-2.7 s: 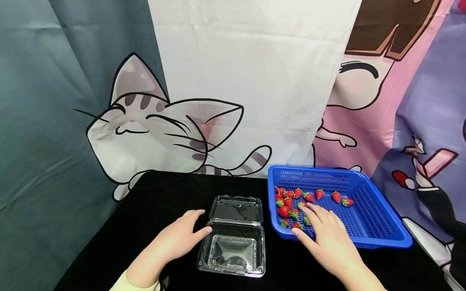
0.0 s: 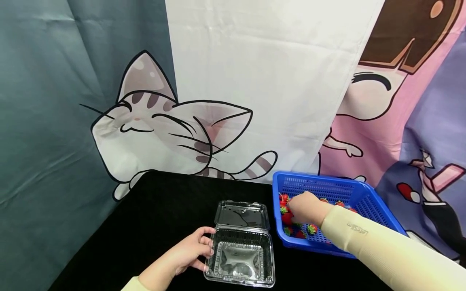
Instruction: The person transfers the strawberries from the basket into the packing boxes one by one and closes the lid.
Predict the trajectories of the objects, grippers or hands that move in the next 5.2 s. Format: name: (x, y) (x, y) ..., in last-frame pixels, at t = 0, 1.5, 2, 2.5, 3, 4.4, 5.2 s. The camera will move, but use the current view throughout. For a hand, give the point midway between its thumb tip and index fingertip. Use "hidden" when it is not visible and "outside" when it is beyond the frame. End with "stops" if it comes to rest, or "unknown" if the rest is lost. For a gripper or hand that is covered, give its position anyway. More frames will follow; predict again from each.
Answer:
round red tomato-like fruit: (287, 218) (290, 209) (291, 195) (262, 218) (239, 242) (228, 248) (230, 246)
right hand: (295, 219) (296, 213) (293, 202) (263, 222) (242, 247) (229, 255) (241, 225)

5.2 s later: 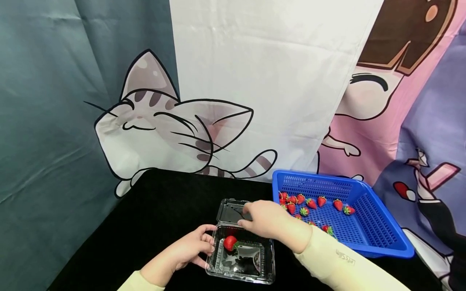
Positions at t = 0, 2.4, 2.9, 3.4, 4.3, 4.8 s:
red strawberry: (322, 201) hidden hidden (318, 205) (315, 194) (302, 183)

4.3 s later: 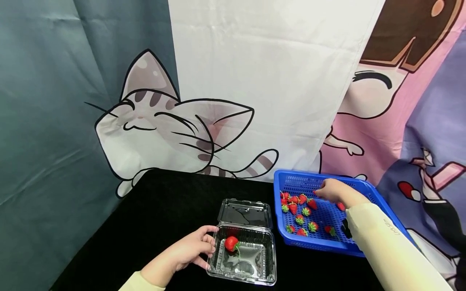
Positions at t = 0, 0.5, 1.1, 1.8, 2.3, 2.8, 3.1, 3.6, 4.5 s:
red strawberry: (317, 194) (304, 183) (266, 216) (233, 260) (226, 267) stops
right hand: (319, 196) (305, 188) (267, 220) (235, 265) (227, 271) (223, 271) (224, 265) (242, 251) (294, 224)

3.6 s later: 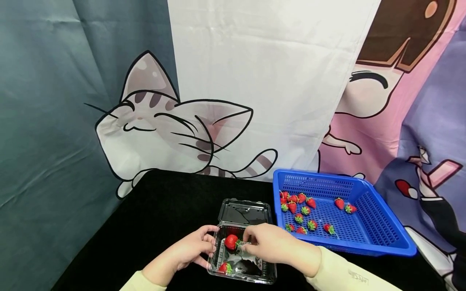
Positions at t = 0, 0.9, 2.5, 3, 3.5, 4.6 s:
right hand: (243, 249) (293, 222) unknown

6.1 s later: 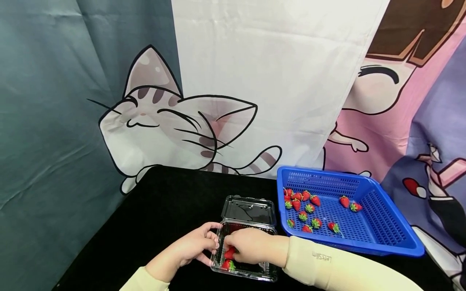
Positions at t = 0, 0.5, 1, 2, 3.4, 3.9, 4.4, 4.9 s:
right hand: (231, 258) (228, 258) (224, 257) (265, 215) unknown

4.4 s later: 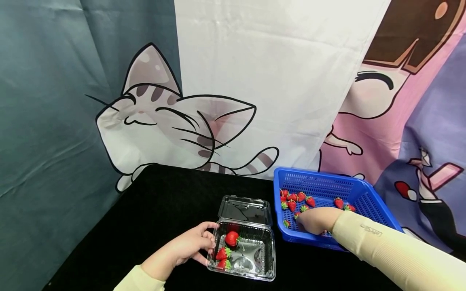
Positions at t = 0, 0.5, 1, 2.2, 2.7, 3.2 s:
red strawberry: (302, 223) (301, 220) (290, 205) (237, 262) (236, 264) (238, 266)
right hand: (309, 233) (306, 229) (288, 211) (236, 266) (232, 268) (234, 256)

